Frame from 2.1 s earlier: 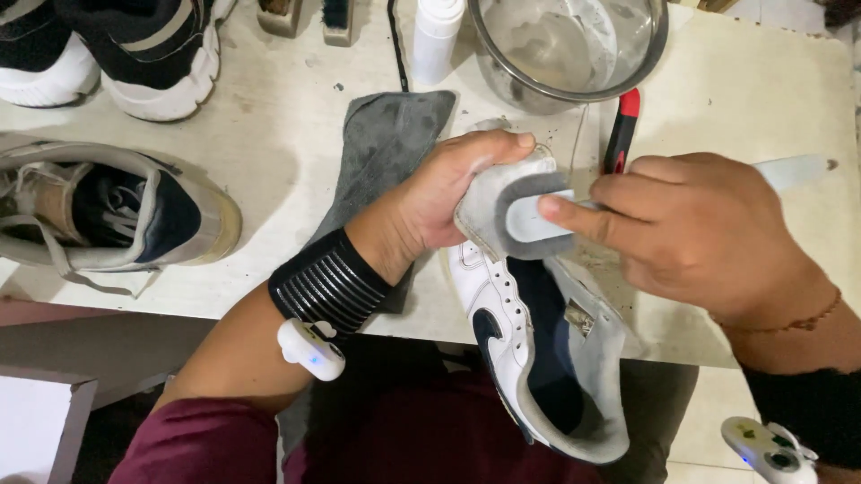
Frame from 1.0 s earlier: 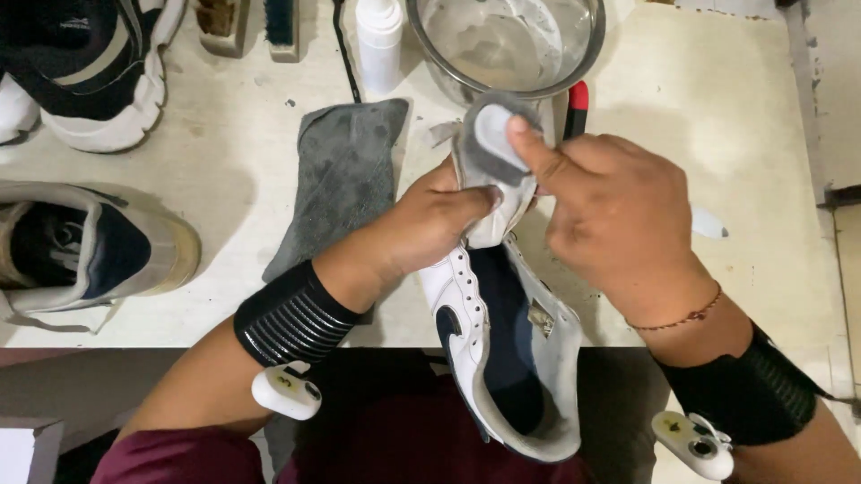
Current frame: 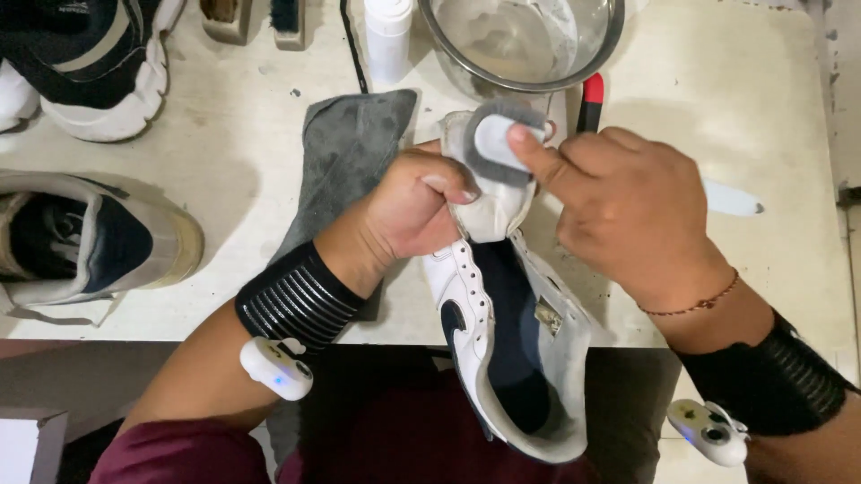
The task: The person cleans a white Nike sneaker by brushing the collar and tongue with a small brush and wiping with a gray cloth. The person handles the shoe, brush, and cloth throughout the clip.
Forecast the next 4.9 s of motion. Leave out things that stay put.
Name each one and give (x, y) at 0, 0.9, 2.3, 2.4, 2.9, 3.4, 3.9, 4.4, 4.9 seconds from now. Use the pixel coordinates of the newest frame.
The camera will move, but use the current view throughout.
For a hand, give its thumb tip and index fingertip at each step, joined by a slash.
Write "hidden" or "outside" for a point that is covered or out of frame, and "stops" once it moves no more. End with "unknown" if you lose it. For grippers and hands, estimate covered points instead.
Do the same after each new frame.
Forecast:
white-handled brush with gray head: (503, 140) (553, 174) (509, 122) (497, 143) (518, 97) (534, 109) (523, 127) (514, 143) (545, 121)
left hand: (468, 198)/(521, 158) (462, 185)/(534, 116) (477, 207)/(508, 170) (486, 209)/(494, 177) (480, 203)/(509, 169) (474, 204)/(504, 172) (473, 203)/(526, 145) (486, 199)/(516, 161) (481, 196)/(514, 157)
right hand: (590, 178)/(512, 134) (643, 177)/(565, 165) (612, 159)/(561, 124) (584, 178)/(503, 135) (599, 141)/(534, 90) (620, 159)/(548, 87) (604, 118)/(618, 156) (594, 245)/(593, 224) (622, 173)/(553, 120)

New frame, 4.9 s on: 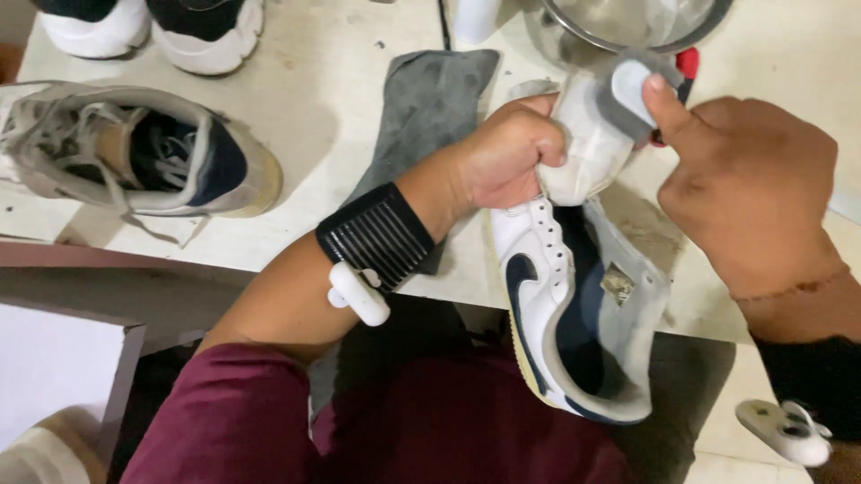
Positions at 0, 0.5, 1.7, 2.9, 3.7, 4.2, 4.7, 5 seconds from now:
white-handled brush with gray head: (636, 91) (605, 109) (602, 80) (710, 29) (580, 88) (565, 106) (567, 99) (596, 68)
left hand: (558, 165)/(597, 129) (556, 164)/(591, 131) (586, 149)/(605, 125) (612, 113)/(642, 89) (581, 145)/(600, 113) (602, 116)/(622, 74) (595, 142)/(621, 63) (592, 134)/(617, 110)
right hand: (714, 153)/(648, 90) (685, 157)/(614, 108) (690, 135)/(613, 75) (730, 79)/outside (652, 152)/(586, 76) (642, 164)/(570, 96) (645, 168)/(576, 93) (662, 141)/(606, 55)

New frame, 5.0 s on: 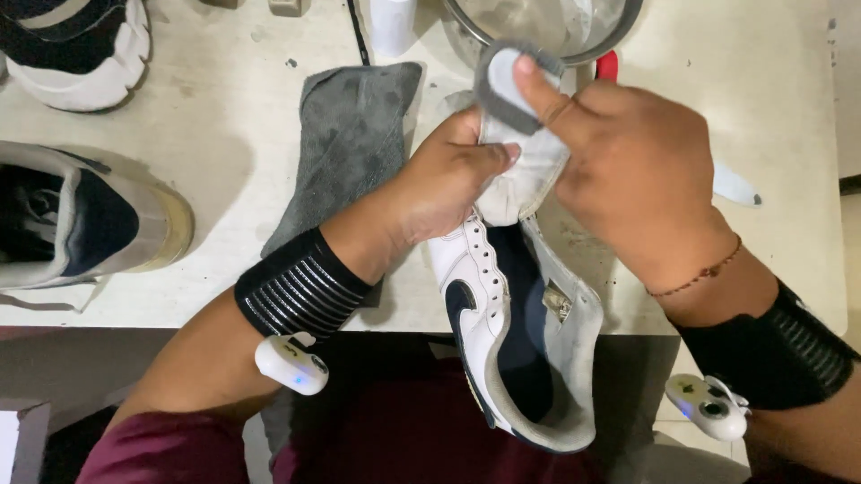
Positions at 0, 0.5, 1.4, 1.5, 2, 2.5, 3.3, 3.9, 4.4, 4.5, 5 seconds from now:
white-handled brush with gray head: (514, 82) (514, 82) (484, 128) (517, 82) (522, 83) (530, 72) (639, 41) (537, 122) (558, 106) (583, 115) (566, 115)
left hand: (519, 148)/(541, 122) (520, 146)/(543, 118) (534, 138)/(540, 64) (519, 150)/(543, 125) (517, 152)/(538, 126) (520, 154)/(542, 123) (517, 156)/(550, 86) (527, 154)/(544, 140) (515, 154)/(536, 131) (523, 156)/(549, 126) (521, 155)/(540, 142)
right hand: (586, 150)/(520, 70) (597, 152)/(522, 70) (579, 173)/(490, 122) (602, 150)/(524, 70) (611, 149)/(526, 74) (617, 132)/(535, 65) (690, 106)/(649, 24) (629, 162)/(544, 113) (658, 159)/(562, 99) (676, 167)/(586, 106) (655, 157)/(570, 109)

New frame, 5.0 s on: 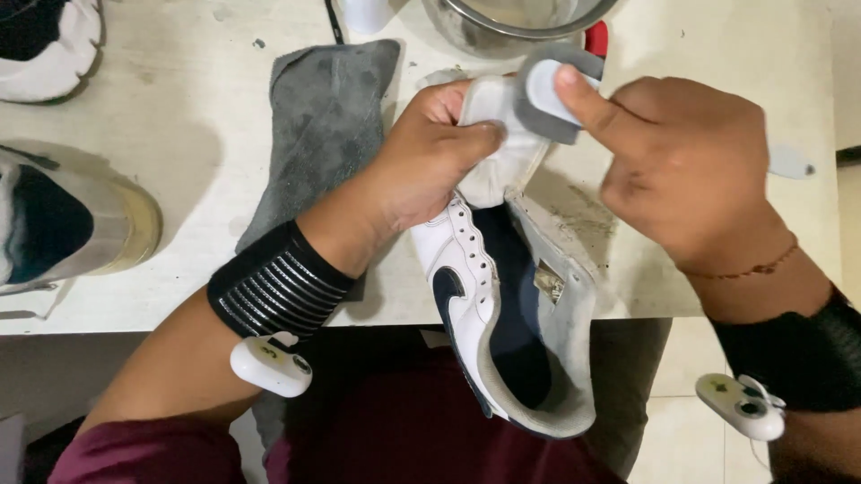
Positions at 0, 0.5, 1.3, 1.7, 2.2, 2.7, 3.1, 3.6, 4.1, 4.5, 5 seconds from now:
white and navy Nike sneaker without laces: (499, 251) (495, 253) (497, 254) (499, 252) (499, 253) (503, 250) (501, 251) (501, 251) (504, 245) (506, 239) (494, 222)
white-handled brush with gray head: (556, 89) (505, 94) (559, 94) (544, 97) (575, 96) (544, 143) (587, 103) (528, 139) (688, 96) (675, 88) (675, 88)
left hand: (509, 134)/(528, 119) (506, 147)/(529, 136) (504, 141)/(529, 110) (508, 141)/(532, 110) (501, 137)/(528, 75) (497, 131)/(530, 66) (500, 126)/(514, 95) (477, 59)/(532, 65) (512, 86)/(536, 82) (516, 82)/(544, 78) (448, 69)/(462, 53)
right hand: (651, 130)/(560, 81) (605, 131)/(505, 89) (659, 141)/(563, 81) (657, 139)/(548, 86) (676, 136)/(581, 85) (625, 175)/(559, 134) (675, 141)/(587, 92) (610, 149)/(543, 127) (704, 155)/(699, 97) (594, 67)/outside (356, 125)/(335, 118)

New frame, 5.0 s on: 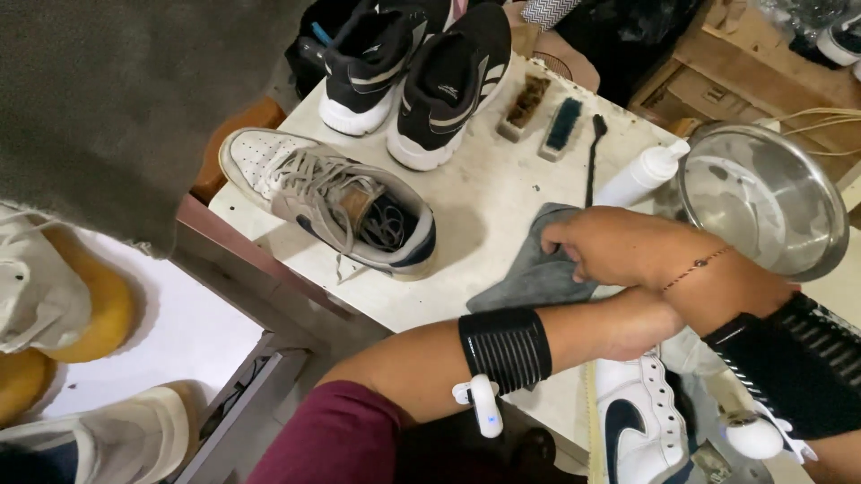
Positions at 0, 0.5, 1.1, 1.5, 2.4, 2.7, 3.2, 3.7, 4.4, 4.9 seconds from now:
white and navy Nike sneaker without laces: (659, 397) (657, 417) (669, 414) (682, 440) (691, 437) (682, 433) (688, 431) (681, 438) (694, 425) (676, 412)
gray cloth: (538, 269) (687, 212) outside (710, 305) (722, 343) (730, 346) (746, 362) (713, 363) (781, 352) outside
left hand: (673, 273)/(680, 265) (743, 297)/(729, 307) (721, 271)/(759, 303) (644, 226)/(762, 296) (680, 255)/(775, 313) (726, 340)/(742, 297) (767, 338)/(720, 334) (753, 314)/(716, 345) (725, 403)/(767, 294) (731, 338)/(743, 321)
right hand: (577, 273)/(559, 260) (834, 143)/(829, 99) (829, 370)/(787, 312) (696, 357)/(685, 337) (709, 350)/(732, 315) (728, 356)/(758, 286) (720, 362)/(778, 322) (718, 326)/(731, 338) outside/(829, 347) outside

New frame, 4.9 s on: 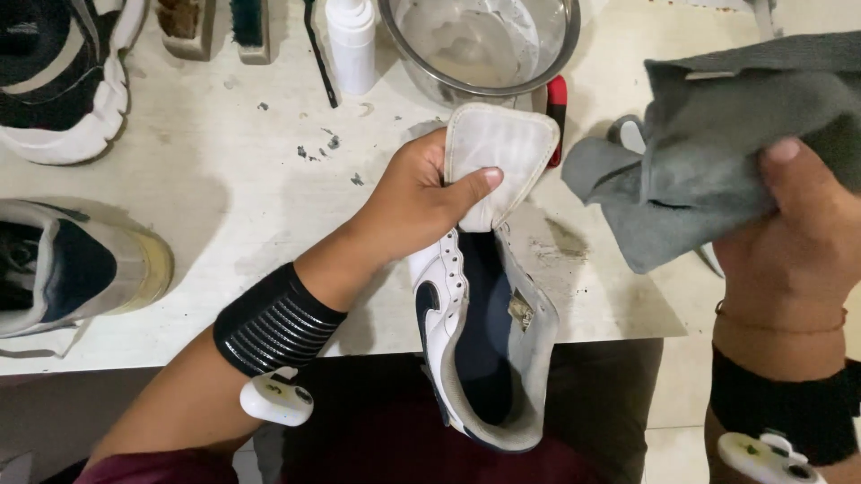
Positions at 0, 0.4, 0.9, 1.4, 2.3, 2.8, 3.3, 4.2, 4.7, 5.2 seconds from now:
white-handled brush with gray head: (628, 133) (628, 133) (628, 133) (628, 133) (628, 133) (624, 150) (447, 163) (414, 216) (453, 188) (438, 165)
gray cloth: (713, 148) (469, 122) (526, 161) (587, 247) (579, 250) stops
left hand: (496, 173)/(505, 147) (453, 161)/(468, 165) (449, 131)/(481, 140) (457, 134)/(496, 138) (464, 128)/(500, 141) (451, 113)/(493, 134) (443, 108)/(461, 145) (450, 132)/(481, 146) (455, 133)/(488, 155) (457, 140)/(479, 158)
right hand: (770, 143)/(769, 71) (509, 176)/(456, 137) (550, 226)/(511, 225) (587, 260)/(563, 214) (686, 177)/(685, 151) (656, 189)/(655, 172) (544, 172)/(548, 173) (548, 198)/(550, 215) (585, 180)/(566, 185) (568, 171)/(561, 173)

